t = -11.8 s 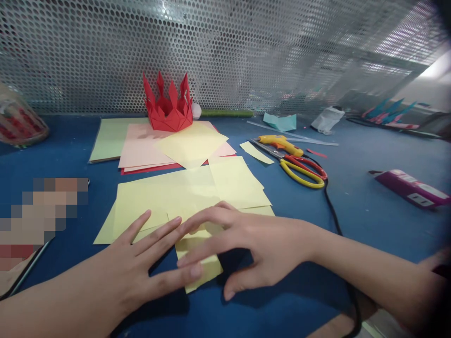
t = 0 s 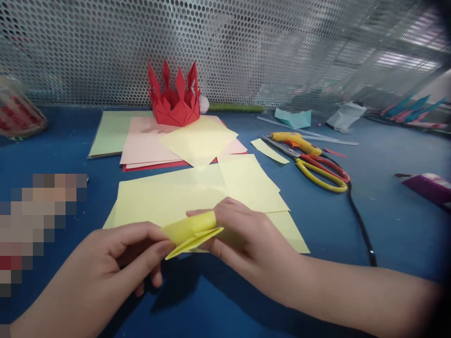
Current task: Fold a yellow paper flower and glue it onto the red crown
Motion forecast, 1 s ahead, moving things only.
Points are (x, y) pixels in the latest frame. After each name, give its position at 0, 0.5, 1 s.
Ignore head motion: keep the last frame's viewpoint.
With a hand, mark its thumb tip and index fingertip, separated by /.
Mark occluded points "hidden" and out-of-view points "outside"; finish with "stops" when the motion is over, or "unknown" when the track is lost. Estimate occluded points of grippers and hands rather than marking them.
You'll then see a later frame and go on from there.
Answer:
folded yellow paper piece: (193, 234) (188, 249) (192, 232)
left hand: (174, 246)/(176, 256) (170, 235)/(153, 238) (154, 259)/(180, 235)
right hand: (201, 239)/(185, 220) (211, 232)/(208, 249) (216, 234)/(207, 249)

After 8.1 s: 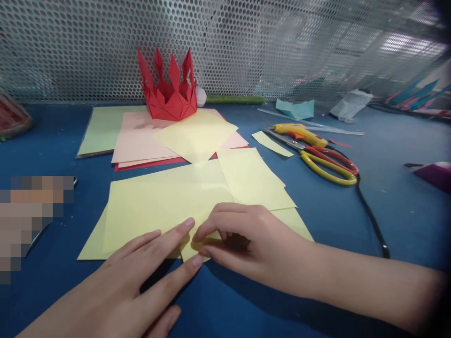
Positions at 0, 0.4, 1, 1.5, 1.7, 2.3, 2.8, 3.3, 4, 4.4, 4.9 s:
folded yellow paper piece: (193, 244) (194, 247) (197, 242) (202, 240) (202, 238) (202, 240) (196, 251) (197, 246) (199, 230) (197, 240) (197, 241)
right hand: (204, 247)/(196, 250) (205, 246)/(193, 248) (203, 241)/(199, 237) (210, 241)/(202, 227) (220, 243)/(204, 226) (220, 239)/(198, 228) (203, 270)/(198, 262) (210, 254)/(210, 260) (212, 237)/(212, 222) (218, 225)/(213, 234) (220, 223)/(207, 235)

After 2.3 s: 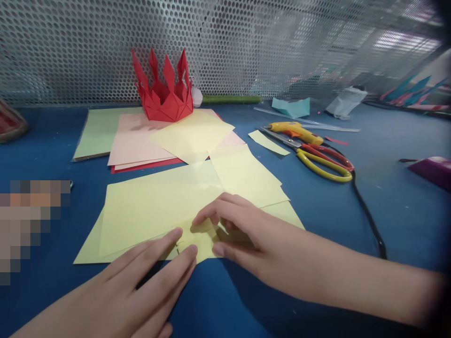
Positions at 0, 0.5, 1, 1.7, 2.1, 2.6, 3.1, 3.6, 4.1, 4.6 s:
folded yellow paper piece: (199, 241) (193, 252) (195, 247) (197, 231) (195, 241) stops
left hand: (167, 301)/(195, 274) (156, 289)/(185, 253) (157, 291)/(182, 261) (161, 291)/(200, 271) (176, 302)/(198, 257) (167, 301)/(199, 272) (171, 310)/(201, 269) (186, 325)/(204, 269) (172, 307)/(201, 271) (172, 307)/(201, 267)
right hand: (218, 240)/(196, 228) (200, 271)/(195, 263) (207, 255)/(208, 261) (209, 238)/(209, 222) (215, 226)/(210, 234) (217, 224)/(204, 235) (218, 234)/(206, 240) (212, 235)/(211, 247) (220, 245)/(220, 266) (216, 256)/(217, 258)

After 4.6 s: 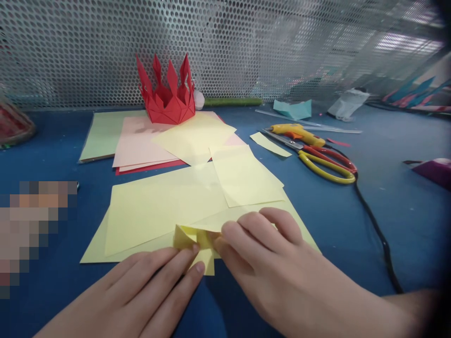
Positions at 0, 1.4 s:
left hand: (175, 307)/(204, 267) (162, 278)/(194, 249)
right hand: (218, 257)/(220, 258) (197, 262)/(199, 249)

